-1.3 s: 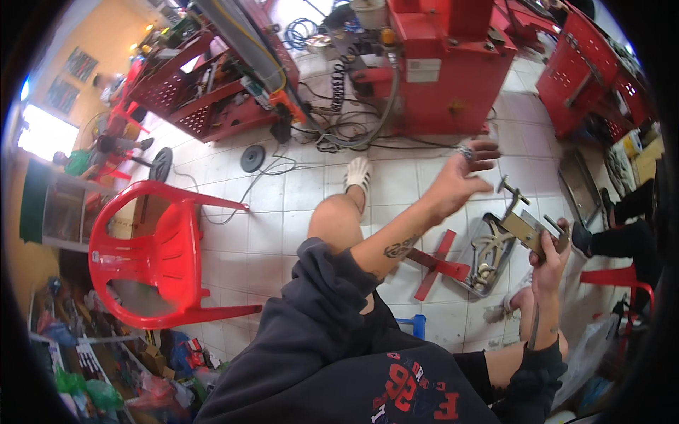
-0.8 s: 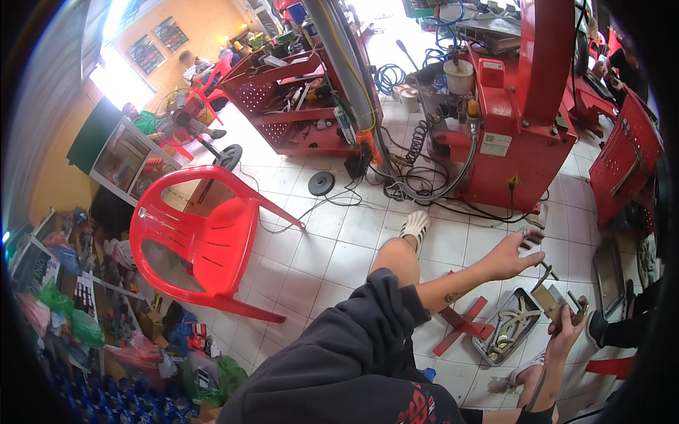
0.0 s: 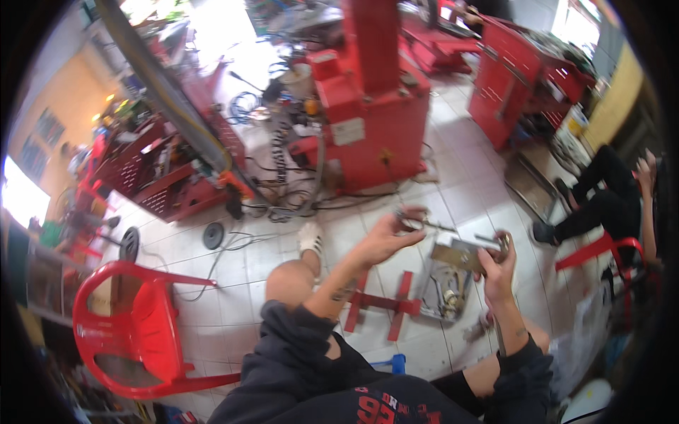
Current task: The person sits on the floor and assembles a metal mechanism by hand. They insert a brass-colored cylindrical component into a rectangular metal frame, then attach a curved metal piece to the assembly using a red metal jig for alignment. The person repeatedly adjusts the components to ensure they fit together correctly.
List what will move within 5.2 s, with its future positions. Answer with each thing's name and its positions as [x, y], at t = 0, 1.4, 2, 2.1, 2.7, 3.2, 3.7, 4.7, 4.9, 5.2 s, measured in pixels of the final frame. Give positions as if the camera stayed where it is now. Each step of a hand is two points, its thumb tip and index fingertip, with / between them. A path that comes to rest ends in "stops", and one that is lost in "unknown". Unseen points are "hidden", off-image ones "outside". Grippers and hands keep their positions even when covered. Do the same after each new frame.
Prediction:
brass U-shaped bracket with threaded screws: [458, 254] [437, 266] [434, 268] stops
left hand: [420, 232]/[425, 221] [421, 256]/[424, 246] [413, 260]/[418, 248] [412, 258]/[416, 244] [410, 256]/[419, 247] [415, 262]/[426, 229] [415, 269]/[428, 229] [418, 254]/[432, 229] [410, 267]/[428, 246] [418, 264]/[427, 238]
right hand: [481, 250]/[494, 233] [455, 262]/[462, 246] [452, 267]/[456, 250] [452, 268]/[455, 251] [450, 268]/[455, 252] [453, 274]/[454, 250] stops

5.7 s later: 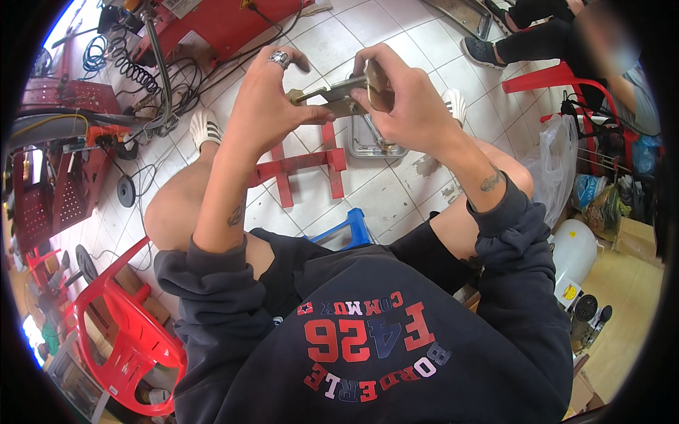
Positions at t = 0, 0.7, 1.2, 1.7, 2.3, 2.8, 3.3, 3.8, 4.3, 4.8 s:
brass U-shaped bracket with threaded screws: [339, 105] [339, 117] [348, 102] [341, 104] [338, 80] [339, 81] [309, 107] [349, 95] [369, 82] [293, 70]
left hand: [316, 101]/[307, 78] [304, 111]/[304, 107] [312, 85]/[312, 84] [307, 87]/[309, 81] [213, 46]/[277, 37] [257, 52]/[270, 33] [247, 53]/[290, 56] [275, 50]/[297, 55] [347, 91]/[350, 80] [287, 50]/[285, 61]
right hand: [372, 101]/[358, 66] [364, 101]/[354, 69] [365, 78]/[366, 50] [359, 84]/[359, 57] [365, 67]/[386, 36] [368, 61]/[385, 37] [343, 97]/[358, 72] [372, 60]/[372, 50] [378, 56]/[372, 72] [389, 38]/[381, 52]

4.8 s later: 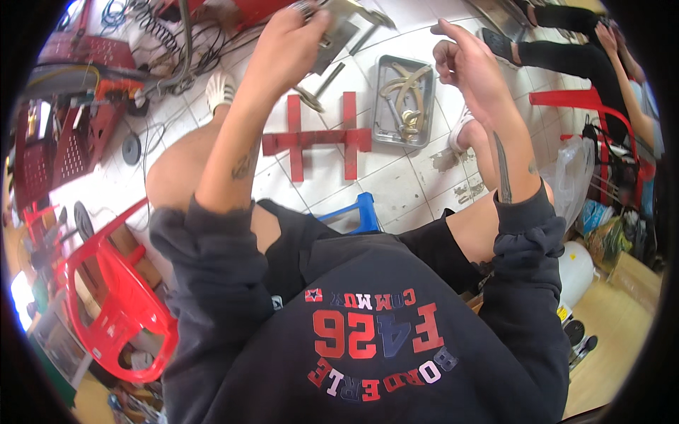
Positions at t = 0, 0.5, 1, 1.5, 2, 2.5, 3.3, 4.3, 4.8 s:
brass U-shaped bracket with threaded screws: [335, 38] [330, 67] [328, 62] [330, 71] [320, 48] [289, 51] [264, 125] [266, 137] [271, 136]
curved brass strip: [403, 83] [403, 83] [403, 83] [403, 83] [403, 83] [403, 83] [408, 76] [440, 42] hidden
left hand: [332, 15]/[327, 27] [349, 45]/[332, 53] [348, 43]/[337, 57] [361, 51]/[349, 71] [330, 74]/[308, 33] [293, 72]/[265, 52] [269, 134]/[254, 127] [270, 148]/[260, 145] [266, 66]/[257, 58]
right hand: [442, 25]/[429, 37] [405, 44]/[403, 55] [402, 54]/[394, 67] [381, 62]/[376, 85] [437, 79]/[442, 81] [411, 114]/[415, 113] [390, 100]/[408, 97] [439, 46]/[445, 37] [443, 106]/[440, 44]

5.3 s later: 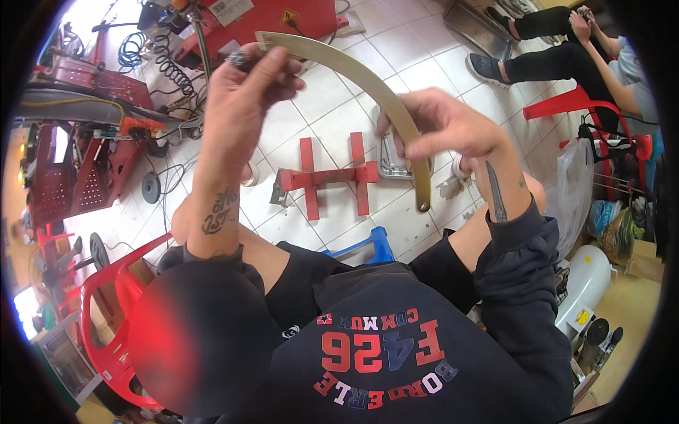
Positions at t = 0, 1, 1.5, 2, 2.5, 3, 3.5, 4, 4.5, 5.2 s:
curved brass strip: [371, 83] [370, 91] [366, 88] [333, 73] [318, 118] [306, 128] [303, 130] [305, 125] [308, 131] [296, 130]
left hand: [273, 53]/[286, 53] [263, 65]/[273, 69] [262, 66]/[270, 68] [240, 54]/[270, 65] [300, 138]/[310, 129] [314, 142]/[312, 151] [307, 147]/[302, 147] [307, 149]/[303, 147] [307, 155]/[301, 156] [304, 136]/[301, 155]
right hand: [411, 153]/[381, 127] [412, 117]/[381, 101] [403, 120]/[376, 99] [390, 115]/[385, 98] [359, 84]/[351, 79] [383, 80]/[387, 68] [400, 166]/[399, 164] [386, 172]/[384, 171] [402, 140]/[409, 133] [410, 99]/[411, 101]

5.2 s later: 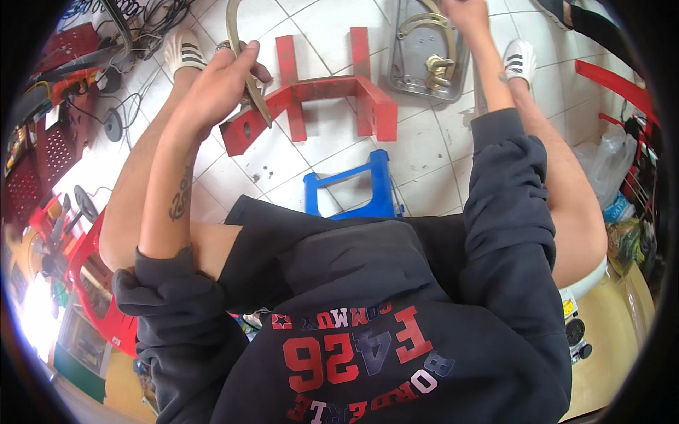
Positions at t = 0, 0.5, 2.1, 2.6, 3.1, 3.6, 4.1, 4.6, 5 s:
curved brass strip: [236, 42] [244, 46] [255, 46] [255, 50] [259, 50] [251, 47] [240, 45] [254, 51] [254, 49]
small steel bolt: hidden hidden [281, 103] [282, 107] [288, 103] [297, 108] [293, 92] [283, 101] [280, 104]
left hand: [260, 44]/[259, 74] [264, 51]/[260, 65] [278, 71]/[254, 66] [277, 66]/[258, 62] [283, 73]/[260, 63] [265, 48]/[263, 69] [255, 44]/[250, 61] [269, 55]/[263, 66] [272, 57]/[264, 66]
right hand: outside [504, 23]/[470, 7] [285, 105]/[281, 99] [286, 111]/[287, 105] [293, 106]/[290, 103] [306, 107]/[299, 104] [299, 92]/[293, 90] [293, 100]/[288, 96] [290, 102]/[286, 99]

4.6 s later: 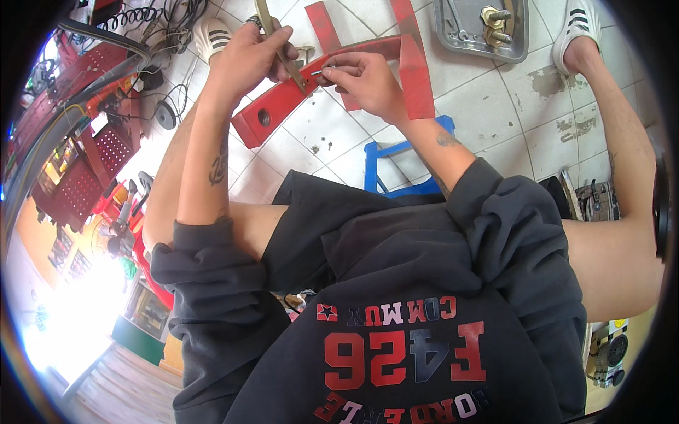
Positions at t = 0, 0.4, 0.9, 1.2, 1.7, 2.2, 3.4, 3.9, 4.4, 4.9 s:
curved brass strip: [269, 28] [270, 25] [278, 28] [277, 29] [294, 35] [283, 30] [304, 40] [295, 38] [296, 35] outside
left hand: [287, 29]/[285, 40] [291, 30]/[287, 40] [299, 36]/[292, 43] [299, 39]/[292, 44] [310, 30]/[306, 45] [302, 32]/[300, 46] [306, 20]/[304, 30] [303, 23]/[301, 32] [302, 28]/[298, 31] [297, 9]/[296, 5]
right hand: [328, 71]/[324, 67] [325, 73]/[322, 70] [327, 81]/[325, 74] [325, 79]/[323, 73] [329, 71]/[324, 69] [330, 72]/[326, 66] [327, 75]/[323, 70] [319, 82]/[314, 74] [329, 57]/[324, 50] [287, 8]/[298, 5]

